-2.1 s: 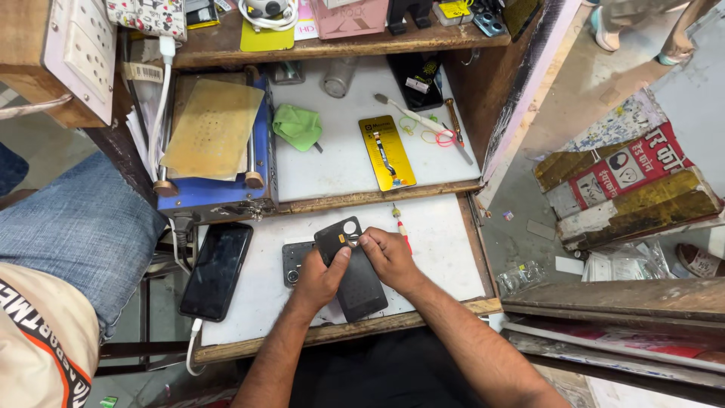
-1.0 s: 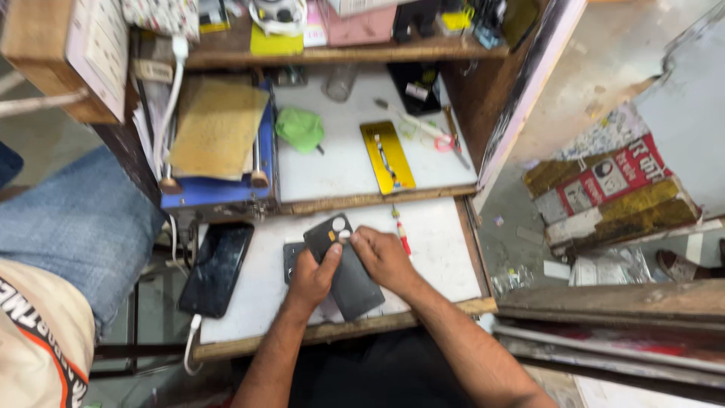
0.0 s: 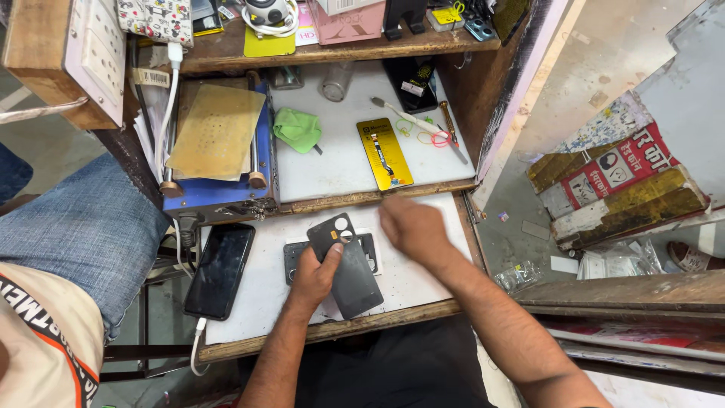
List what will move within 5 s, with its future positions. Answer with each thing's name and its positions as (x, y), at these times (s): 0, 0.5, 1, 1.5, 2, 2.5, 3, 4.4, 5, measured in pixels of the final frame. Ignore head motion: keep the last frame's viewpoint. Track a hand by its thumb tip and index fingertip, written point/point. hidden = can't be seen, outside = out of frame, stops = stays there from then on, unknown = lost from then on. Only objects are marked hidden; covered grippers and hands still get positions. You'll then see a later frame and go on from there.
right hand: (379, 214)/(386, 213) (500, 211)/(505, 214) (525, 218)/(515, 233) (523, 218)/(515, 233) (348, 249)/(351, 249) (360, 242)/(357, 249) (361, 239)/(359, 245) (352, 222)/(351, 230) (355, 230)/(347, 225)

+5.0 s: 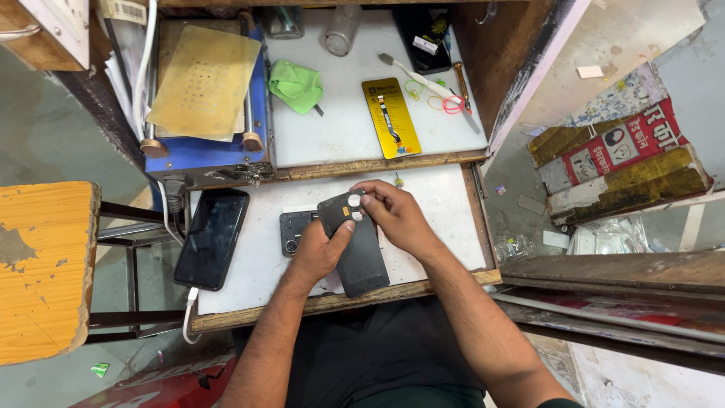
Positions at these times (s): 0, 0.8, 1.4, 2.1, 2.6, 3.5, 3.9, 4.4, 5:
black phone back cover: (355, 244) (359, 249) (353, 246) (348, 250) (357, 257) (351, 211) (308, 218) (317, 223) (319, 225)
left hand: (350, 226)/(357, 220) (355, 231)/(363, 221) (351, 229)/(357, 225) (345, 234)/(354, 229) (357, 239)/(368, 231) (316, 216)/(337, 201) (342, 220)/(352, 217) (351, 223)/(359, 228) (352, 223)/(359, 228)
right hand: (364, 199)/(354, 193) (364, 195)/(358, 201) (437, 149)/(433, 169) (405, 218)/(399, 202) (375, 198)/(378, 212) (412, 188)/(404, 192) (376, 215)/(367, 219) (362, 224)/(359, 231) (361, 234)/(360, 229)

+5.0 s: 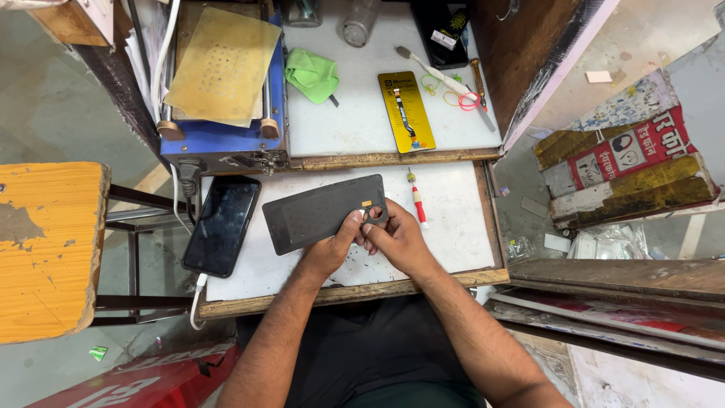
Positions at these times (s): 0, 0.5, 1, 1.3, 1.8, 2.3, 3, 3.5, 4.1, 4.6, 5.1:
right hand: (365, 226)/(364, 221) (373, 209)/(364, 218) (373, 211)/(364, 218) (370, 216)/(365, 216) (370, 216)/(364, 215) (369, 209)/(361, 214) (367, 205)/(362, 210) (366, 189)/(361, 212) (373, 176)/(362, 205) (497, 172)/(491, 166) (540, 195)/(552, 195)

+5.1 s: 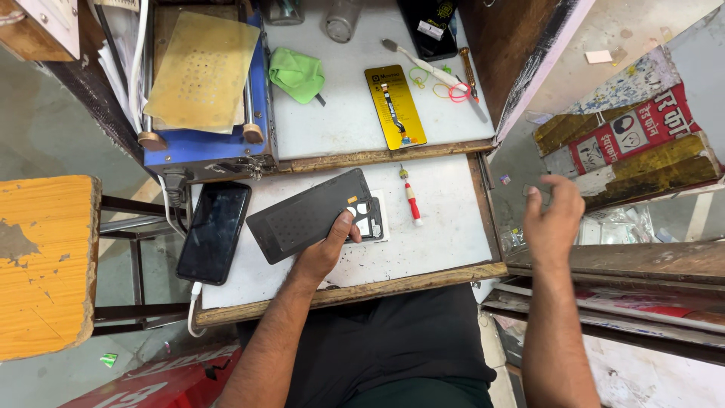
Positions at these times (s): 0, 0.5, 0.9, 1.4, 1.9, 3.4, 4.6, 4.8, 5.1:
black phone back cover: (309, 215) (359, 194) (364, 214) (358, 225) (358, 228) stops
left hand: (349, 213)/(354, 216) (333, 234)/(331, 186) (351, 214)/(356, 200) (354, 219)/(357, 204) (351, 217)/(359, 203) (353, 220)/(357, 214) stops
right hand: (536, 184)/(549, 183) (410, 179)/(400, 179) (380, 189)/(376, 174) (360, 196)/(355, 204) (365, 209)/(361, 209) (363, 203)/(359, 207) (362, 204)/(359, 208) (366, 213)/(364, 211) (360, 206)/(357, 208)

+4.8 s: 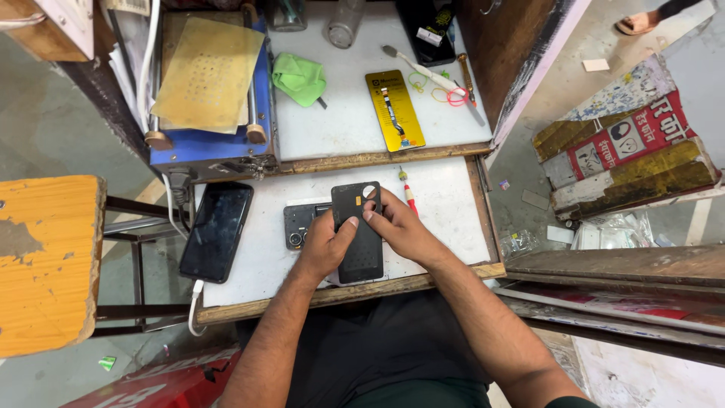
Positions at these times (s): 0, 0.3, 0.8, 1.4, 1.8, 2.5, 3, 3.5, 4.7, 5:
left hand: (355, 220)/(359, 212) (352, 220)/(358, 212) (351, 219)/(357, 212) (350, 218)/(359, 218) (352, 219)/(359, 218) (353, 219)/(361, 219) (351, 213)/(357, 214) (352, 218)/(361, 218) (356, 220)/(365, 226) (355, 219)/(365, 225)
right hand: (367, 214)/(365, 211) (361, 207)/(358, 209) (360, 213)/(363, 212) (367, 219)/(369, 216) (361, 213)/(370, 218) (368, 220)/(374, 223) (360, 218)/(366, 212) (373, 220)/(365, 218) (364, 225)/(374, 225) (376, 226)/(374, 226)

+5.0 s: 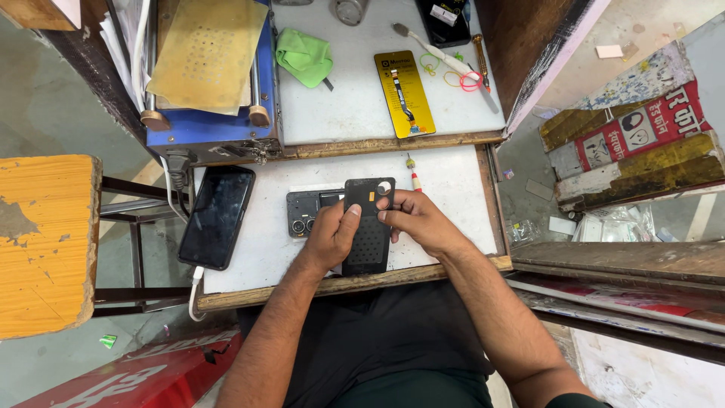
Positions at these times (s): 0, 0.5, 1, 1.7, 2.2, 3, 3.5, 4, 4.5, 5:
black phone back cover: (367, 227) (364, 226) (359, 221) (340, 203) (370, 213) (376, 186) (371, 193) (370, 194) (376, 190) (370, 191)
left hand: (357, 208)/(367, 214) (354, 206)/(365, 212) (350, 197)/(356, 211) (320, 185)/(333, 173) (357, 191)/(369, 183) (353, 184)/(353, 185) (350, 195)/(345, 203) (348, 202)/(346, 200) (349, 198)/(350, 193) (350, 175)/(346, 185)
right hand: (379, 215)/(377, 215) (378, 217)/(374, 211) (371, 213)/(368, 205) (380, 251)/(388, 259) (375, 194)/(368, 184) (372, 177)/(372, 166) (363, 189)/(365, 182) stops

